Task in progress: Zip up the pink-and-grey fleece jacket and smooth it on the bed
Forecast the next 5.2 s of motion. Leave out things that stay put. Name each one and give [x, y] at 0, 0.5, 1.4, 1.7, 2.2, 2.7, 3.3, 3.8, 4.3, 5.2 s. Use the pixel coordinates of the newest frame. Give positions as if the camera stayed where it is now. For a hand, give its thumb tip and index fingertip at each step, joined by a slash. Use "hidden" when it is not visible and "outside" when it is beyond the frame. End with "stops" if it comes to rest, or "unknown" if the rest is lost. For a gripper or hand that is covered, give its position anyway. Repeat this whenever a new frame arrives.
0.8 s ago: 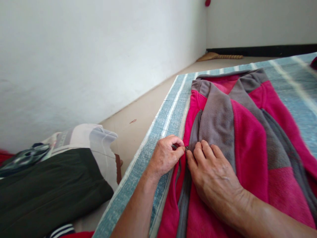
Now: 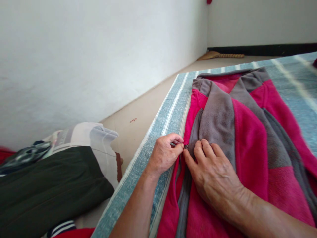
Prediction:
left hand: [181, 144]/[185, 145] [181, 153]/[186, 147] [183, 146]/[184, 150] [184, 146]/[186, 149] [185, 146]/[186, 153] [183, 145]/[187, 149] [185, 145]/[188, 151] [182, 147]/[188, 149] [178, 159]/[185, 153] [172, 180]/[178, 164]
right hand: [194, 162]/[186, 150] [194, 163]/[188, 152] [193, 160]/[190, 154] [194, 161]/[189, 151] [194, 160]/[191, 153] [193, 161]/[190, 153] [193, 160]/[191, 153] [193, 161]/[190, 153] [192, 163]/[190, 160] [180, 185]/[184, 193]

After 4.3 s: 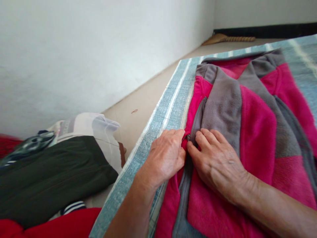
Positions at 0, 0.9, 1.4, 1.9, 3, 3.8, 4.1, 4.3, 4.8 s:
pink-and-grey fleece jacket: [250, 141] [256, 144] [259, 145] [261, 150] [281, 198] [276, 196] [281, 185] [280, 181] [271, 178]
left hand: [179, 148]/[186, 142] [172, 168]/[179, 153] [173, 166]/[176, 151] [171, 171]/[173, 157] [175, 223]/[180, 206] [180, 223]/[189, 205] [181, 224]/[189, 202] [182, 226]/[189, 206] [191, 155]/[184, 136]
right hand: [193, 152]/[191, 149] [181, 172]/[185, 180] [182, 190]/[189, 194] [180, 196]/[183, 197] [175, 184]/[180, 181] [192, 171]/[195, 174] [189, 173]/[193, 174] [188, 175]/[190, 175] [229, 221]/[226, 216]

